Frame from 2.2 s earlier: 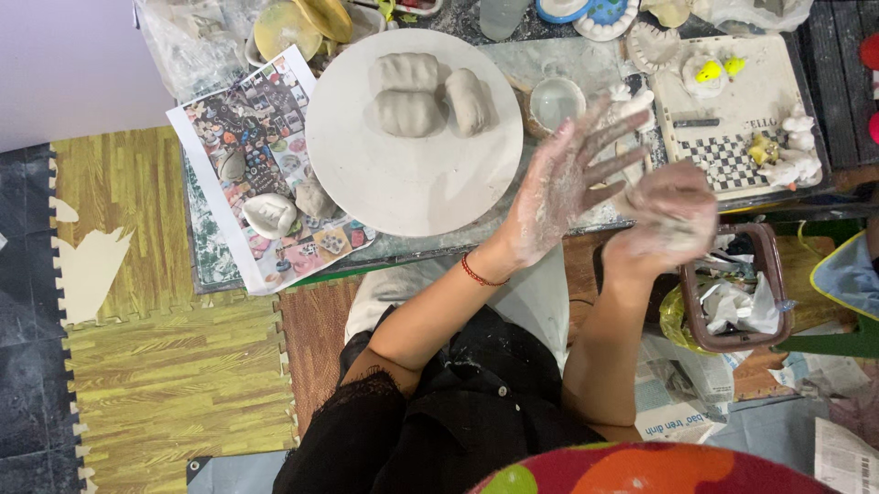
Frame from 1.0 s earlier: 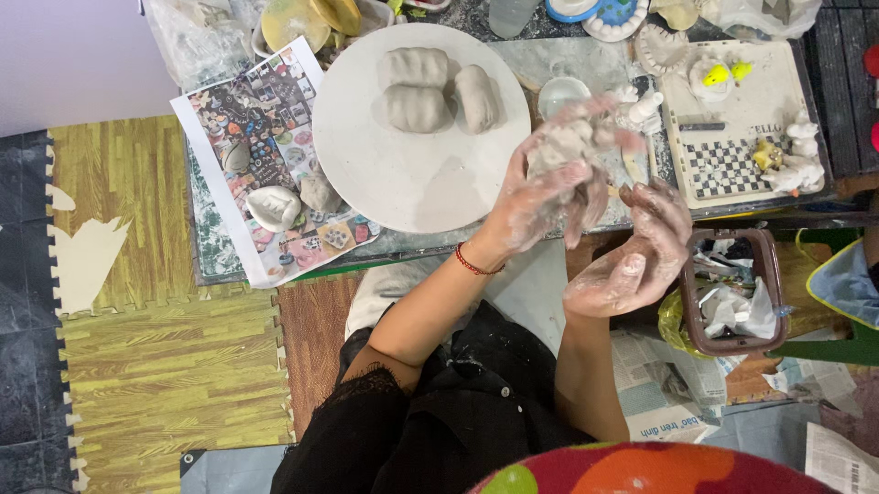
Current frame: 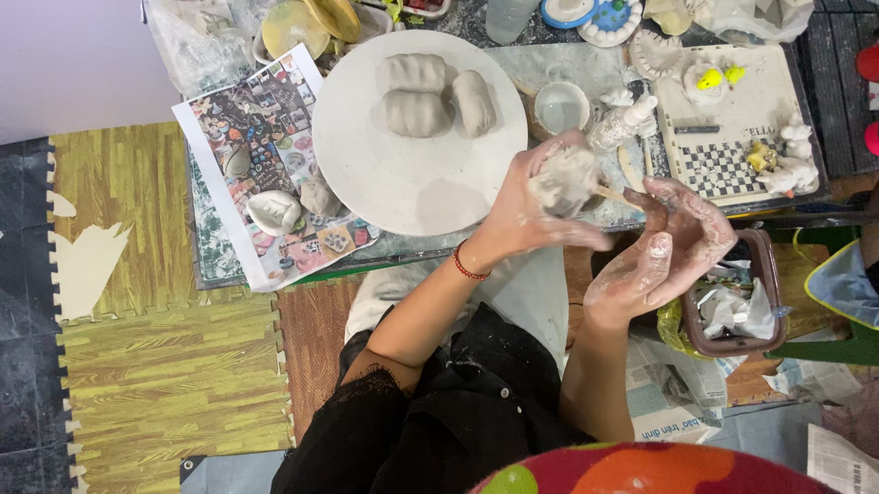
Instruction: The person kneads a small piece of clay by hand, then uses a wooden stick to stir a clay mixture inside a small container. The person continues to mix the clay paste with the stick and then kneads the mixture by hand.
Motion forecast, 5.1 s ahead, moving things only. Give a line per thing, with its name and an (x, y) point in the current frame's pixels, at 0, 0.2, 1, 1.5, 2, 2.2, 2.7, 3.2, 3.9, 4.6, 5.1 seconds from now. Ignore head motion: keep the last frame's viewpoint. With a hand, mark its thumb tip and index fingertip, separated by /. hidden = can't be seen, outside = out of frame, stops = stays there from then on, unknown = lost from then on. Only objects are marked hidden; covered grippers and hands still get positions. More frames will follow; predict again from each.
lump of wet grey clay: (564, 178) (575, 173) (560, 189) (568, 199) (577, 205) (576, 206) (577, 203) (574, 187) (583, 187) (582, 207) (581, 209)
left hand: (582, 229)/(593, 173) (529, 151)/(597, 159) (533, 171)/(585, 175) (521, 173)/(585, 108) (539, 188)/(586, 111) (543, 181)/(596, 119) (536, 180)/(588, 117) (535, 163)/(586, 107) (551, 168)/(593, 120) (580, 171)/(606, 109) (582, 171)/(603, 107)
right hand: (669, 234)/(693, 199) (682, 233)/(706, 198) (652, 226)/(672, 198) (579, 191)/(594, 185) (592, 204)/(603, 196) (591, 202)/(600, 199) (601, 204)/(611, 204) (599, 222)/(609, 175) (571, 218)/(655, 189) (586, 202)/(589, 195) (594, 210)/(602, 207)

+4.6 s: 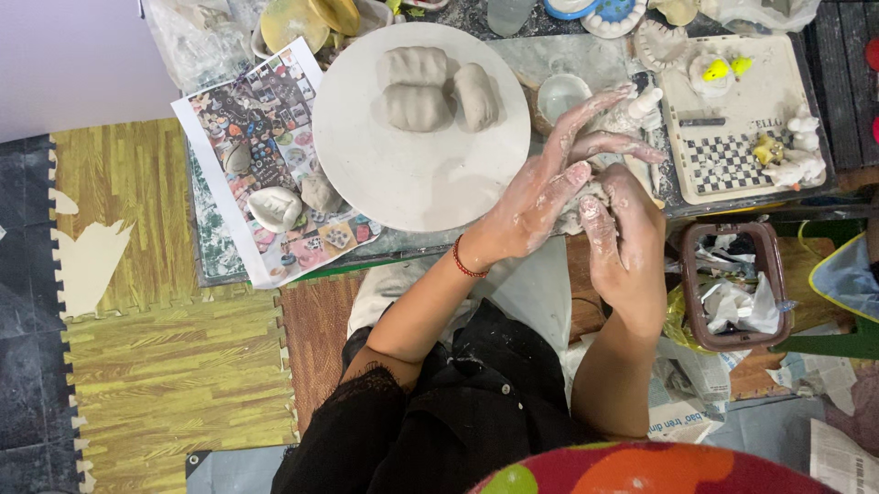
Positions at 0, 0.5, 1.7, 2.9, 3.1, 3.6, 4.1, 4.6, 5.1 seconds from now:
lump of wet grey clay: (584, 203) (582, 205) (583, 176) (561, 163) (561, 162) (565, 166) stops
left hand: (582, 167)/(608, 103) (583, 167)/(605, 101) (548, 121)/(589, 102) (512, 113)/(569, 105) (518, 116)/(570, 103) (524, 125)/(575, 113) (533, 138)/(585, 125) stops
right hand: (587, 198)/(590, 191) (596, 205)/(603, 202) (618, 183)/(609, 191) (606, 186)/(593, 176) (605, 189)/(595, 182) (592, 192)/(592, 194) (614, 194)/(600, 200) (583, 205)/(588, 199) (587, 200)/(582, 200)

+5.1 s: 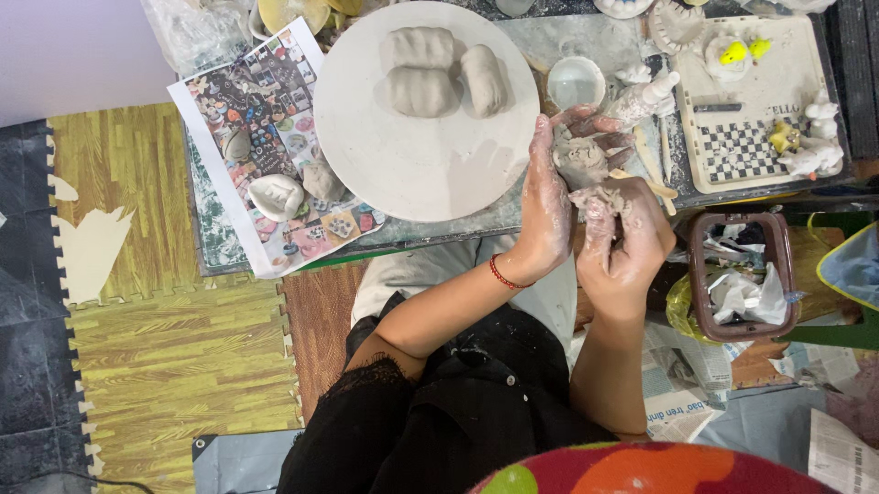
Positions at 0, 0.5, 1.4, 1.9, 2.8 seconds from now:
lump of wet grey clay: (580, 159) (575, 162) (581, 170) (586, 177) (577, 160)
left hand: (538, 125)/(591, 113) (533, 125)/(587, 110) (540, 139)/(588, 137) (549, 141)/(598, 144) (537, 120)/(587, 124)
right hand: (596, 194)/(591, 194) (607, 196)/(599, 199) (597, 211)/(604, 192) (606, 203)/(612, 210) (593, 208)/(596, 194)

